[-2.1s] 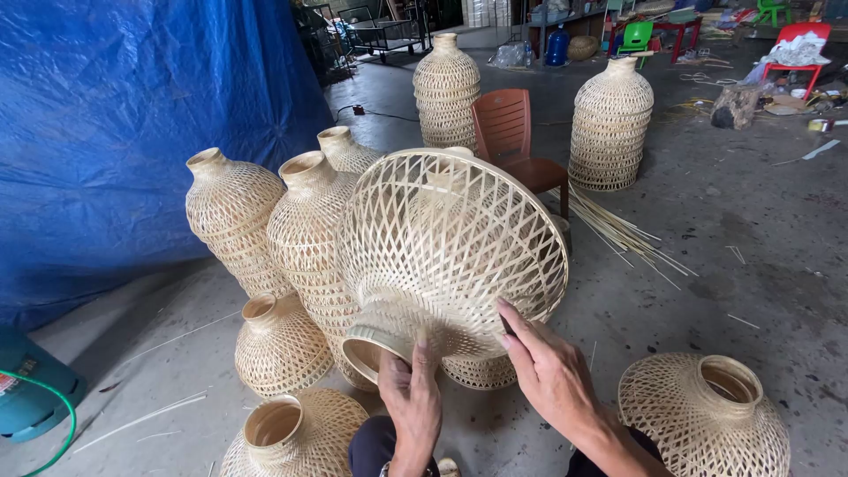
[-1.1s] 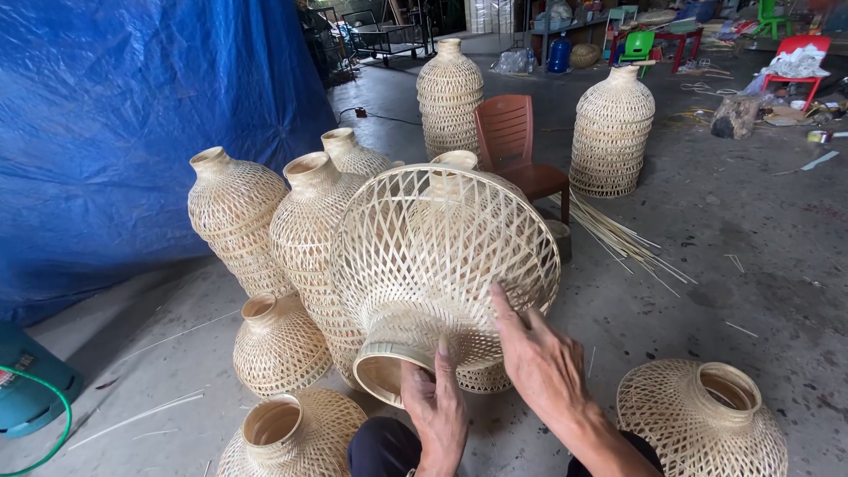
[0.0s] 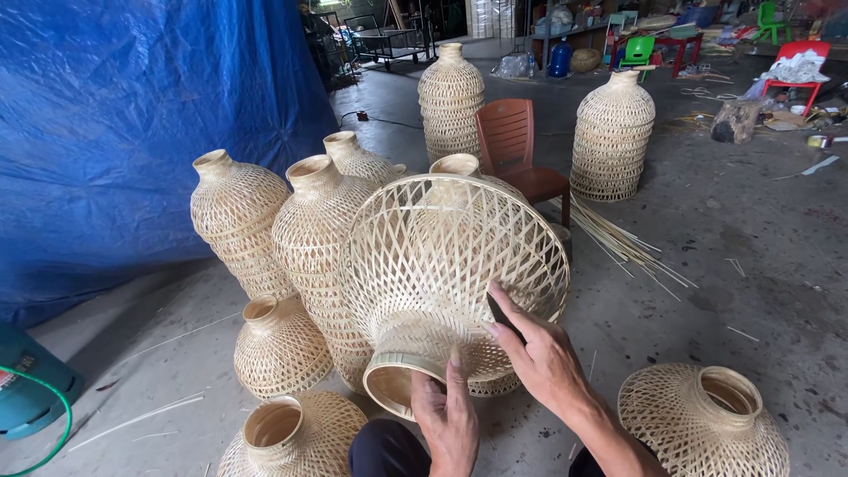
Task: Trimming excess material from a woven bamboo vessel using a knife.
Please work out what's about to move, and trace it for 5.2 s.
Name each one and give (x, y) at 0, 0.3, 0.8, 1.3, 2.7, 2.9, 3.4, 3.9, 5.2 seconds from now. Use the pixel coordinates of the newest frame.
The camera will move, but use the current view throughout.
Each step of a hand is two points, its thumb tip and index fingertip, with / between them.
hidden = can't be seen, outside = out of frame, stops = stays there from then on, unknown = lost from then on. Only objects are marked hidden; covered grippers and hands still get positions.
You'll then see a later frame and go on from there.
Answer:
woven bamboo lampshade vessel: (450, 286) (452, 292) (448, 297) (432, 304) (455, 291) (458, 290) (438, 290) (442, 300) (453, 324)
wooden-handled knife: (507, 322) (497, 321) (621, 378) hidden (597, 361) (601, 364) (634, 379) (652, 384) (650, 356)
left hand: (453, 360)/(451, 349) (450, 361)/(449, 353) (438, 357)/(438, 359) (425, 362)/(421, 344) (394, 354)/(394, 336) (395, 353)/(397, 336) (395, 358)/(392, 340) (389, 354)/(396, 349) (385, 323)/(394, 328)
right hand: (493, 328)/(497, 280) (493, 332)/(487, 292) (512, 327)/(484, 297) (535, 284)/(511, 272) (523, 308)/(547, 283) (526, 308)/(552, 275) (524, 328)/(524, 265) (543, 317)/(523, 276) (574, 349)/(519, 339)

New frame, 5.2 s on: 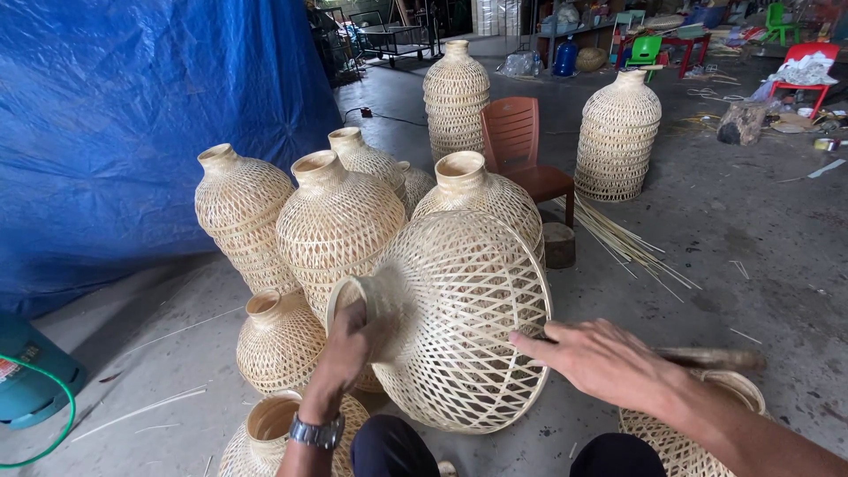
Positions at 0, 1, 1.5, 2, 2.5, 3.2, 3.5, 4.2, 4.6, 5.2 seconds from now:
woven bamboo lampshade vessel: (453, 321) (470, 300) (468, 286) (463, 285) (466, 260) (462, 282) (461, 282) (458, 288) (455, 292) (466, 267)
wooden-handled knife: (649, 355) (620, 399) (598, 393) (597, 398) (599, 376) (598, 391) (564, 308) (557, 333) (554, 336) (574, 333)
left hand: (385, 319)/(394, 324) (385, 299)/(394, 299) (389, 303)/(397, 291) (389, 306)/(395, 311) (386, 312)/(396, 300) (384, 306)/(390, 296) (387, 308)/(392, 297) (379, 316)/(383, 305) (377, 316)/(384, 305) (379, 317)/(377, 340)
right hand: (573, 347)/(519, 336) (580, 341)/(573, 347) (536, 318)/(546, 297) (521, 323)/(550, 310) (552, 308)/(557, 275) (540, 318)/(554, 287) (523, 319)/(554, 308) (528, 335)/(527, 297) (526, 340)/(530, 315) (531, 341)/(563, 289)

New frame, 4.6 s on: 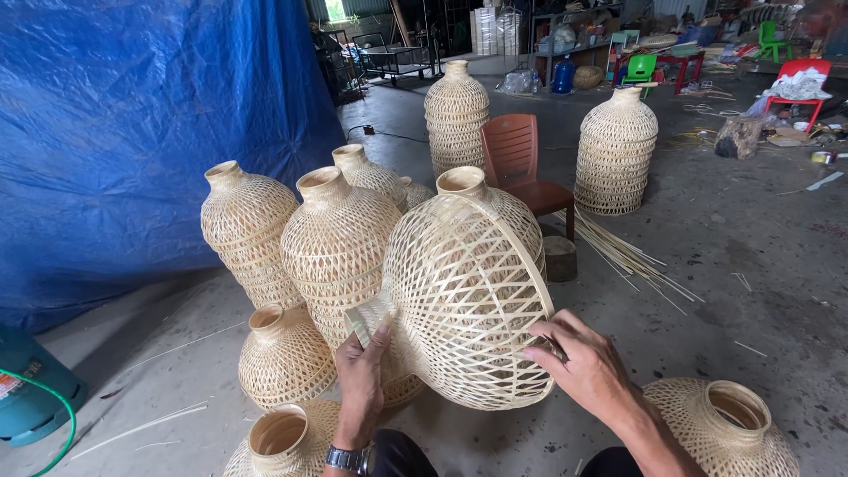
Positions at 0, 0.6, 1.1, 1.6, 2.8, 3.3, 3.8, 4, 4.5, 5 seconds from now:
woven bamboo lampshade vessel: (458, 305) (469, 281) (462, 294) (456, 285) (453, 283) (449, 278) stops
wooden-handled knife: (556, 348) (576, 346) (563, 349) (557, 340) (558, 326) (548, 322) (547, 321) (543, 321) (542, 322) (574, 333)
left hand: (382, 329)/(388, 318) (383, 330)/(382, 352) (383, 327)/(383, 315) (381, 330)/(382, 320) (377, 325)/(374, 310) (378, 329)/(370, 309) (376, 333)/(374, 316) (377, 334)/(379, 320) (381, 338)/(387, 339) (374, 337)/(377, 332)
right hand: (529, 353)/(533, 328) (533, 354)/(565, 303) (535, 343)/(567, 302) (532, 343)/(572, 295) (526, 331)/(560, 277) (524, 332)/(559, 275) (524, 335)/(563, 277) (525, 335)/(564, 277) (531, 336)/(565, 285) (538, 324)/(565, 280)

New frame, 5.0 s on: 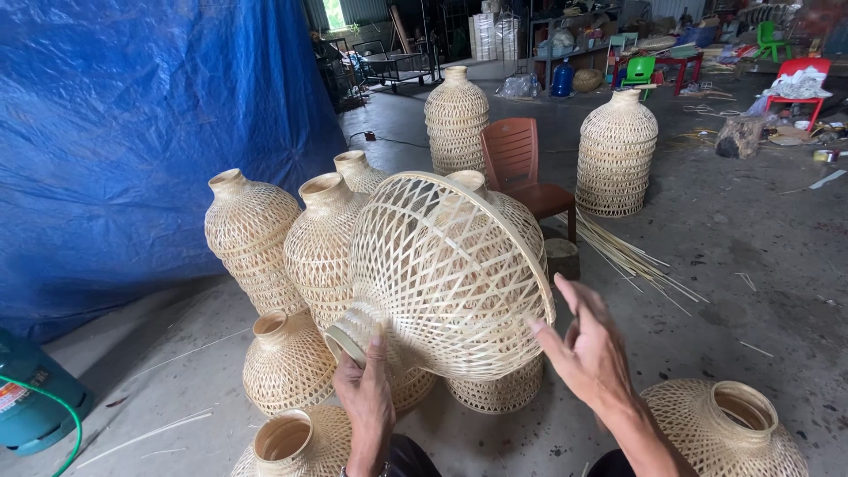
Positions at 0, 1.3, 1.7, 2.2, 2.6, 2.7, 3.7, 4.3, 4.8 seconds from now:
woven bamboo lampshade vessel: (444, 281) (460, 284) (459, 283) (468, 298) (460, 300) (462, 303) (464, 317) (463, 326) (473, 329)
wooden-handled knife: (572, 331) (575, 337) (581, 298) (568, 307) (559, 313) (559, 313) (617, 357) (610, 338) (618, 344)
left hand: (374, 339)/(378, 333) (383, 340)/(389, 339) (387, 347)/(393, 339) (381, 328)/(386, 321) (377, 332)/(382, 321) (377, 333)/(382, 322) (372, 335)/(378, 334) (375, 323)/(381, 318) (385, 324)/(392, 321)
right hand: (537, 323)/(563, 278) (538, 328)/(534, 322) (555, 289)/(578, 257) (538, 307)/(543, 288) (521, 321)/(536, 320) (520, 322)/(533, 315) (522, 354)/(522, 319) (525, 354)/(522, 329) (539, 359)/(534, 341)

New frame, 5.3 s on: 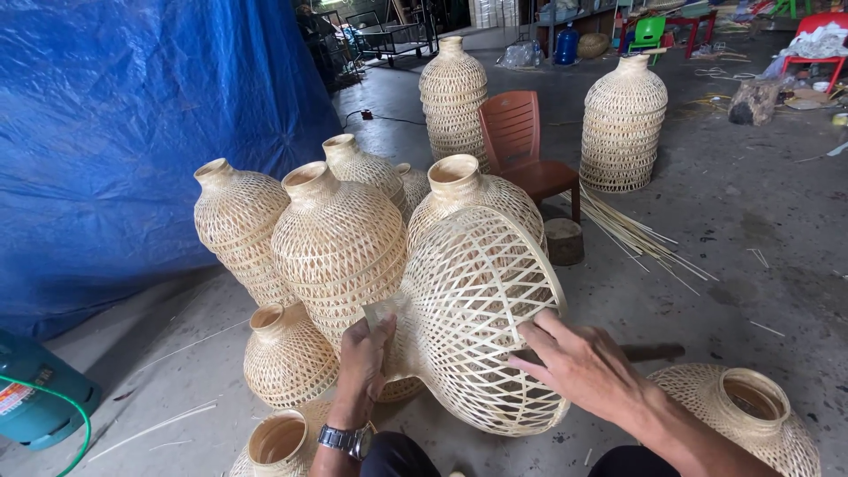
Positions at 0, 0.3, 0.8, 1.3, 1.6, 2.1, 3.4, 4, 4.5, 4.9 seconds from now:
woven bamboo lampshade vessel: (474, 322) (475, 323) (474, 323) (482, 321) (481, 324) (475, 318) (464, 301) (456, 286) (459, 284) (461, 293)
wooden-handled knife: (616, 354) (617, 348) (612, 355) (614, 366) (609, 361) (648, 353) (602, 369) (590, 358) (593, 349) (582, 324)
left hand: (388, 318)/(398, 313) (387, 317)/(397, 314) (385, 319)/(396, 315) (395, 320)/(403, 322) (393, 320)/(402, 313) (382, 323)/(391, 326) (371, 325)/(380, 313) stops
right hand: (520, 366)/(523, 331) (527, 377)/(523, 335) (525, 377)/(521, 341) (529, 378)/(512, 330) (535, 361)/(510, 338) (530, 357)/(524, 298) (560, 310)/(551, 312) (537, 321)/(532, 316) (539, 329)/(534, 310) (538, 316)/(534, 277)

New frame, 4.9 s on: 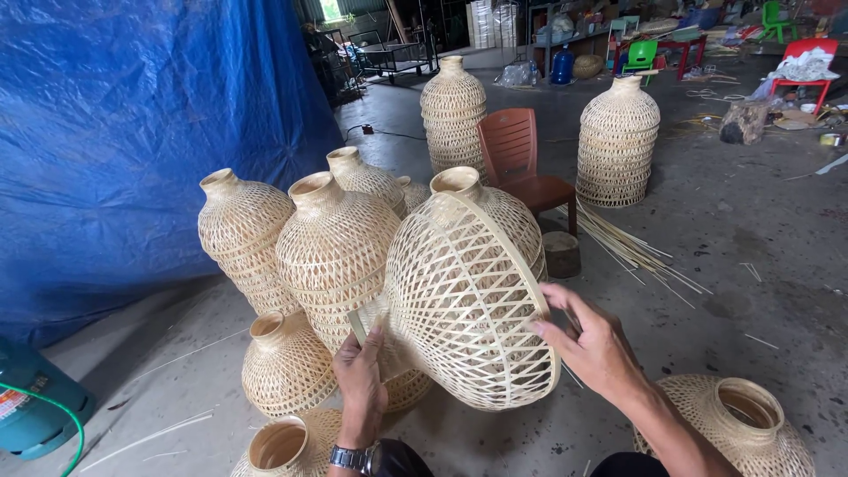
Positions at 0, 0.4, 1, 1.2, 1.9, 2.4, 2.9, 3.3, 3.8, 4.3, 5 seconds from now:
woven bamboo lampshade vessel: (464, 303) (465, 302) (450, 282) (451, 289) (455, 304) (463, 318) (464, 315) (453, 291) (452, 297) (458, 305) (458, 305)
wooden-handled knife: (583, 334) (588, 361) (590, 362) (588, 357) (585, 365) (561, 318) (557, 316) (591, 355) (592, 457) (607, 399) (552, 319)
left hand: (374, 331)/(379, 323) (375, 333)/(381, 324) (371, 323)/(375, 311) (370, 329)/(375, 322) (375, 331)/(378, 323) (376, 330)/(386, 327) (377, 330)/(385, 326) (367, 322)/(372, 321) (372, 334)/(373, 321) (389, 345)/(392, 338) (405, 351)/(408, 355)
right hand: (540, 326)/(536, 288) (538, 319)/(534, 322) (541, 332)/(540, 323) (540, 319)/(538, 309) (527, 320)/(527, 316) (530, 324)/(532, 291) (526, 325)/(542, 327) (551, 339)/(546, 323) (569, 445)/(560, 451) (574, 381)/(584, 367) (532, 337)/(564, 284)

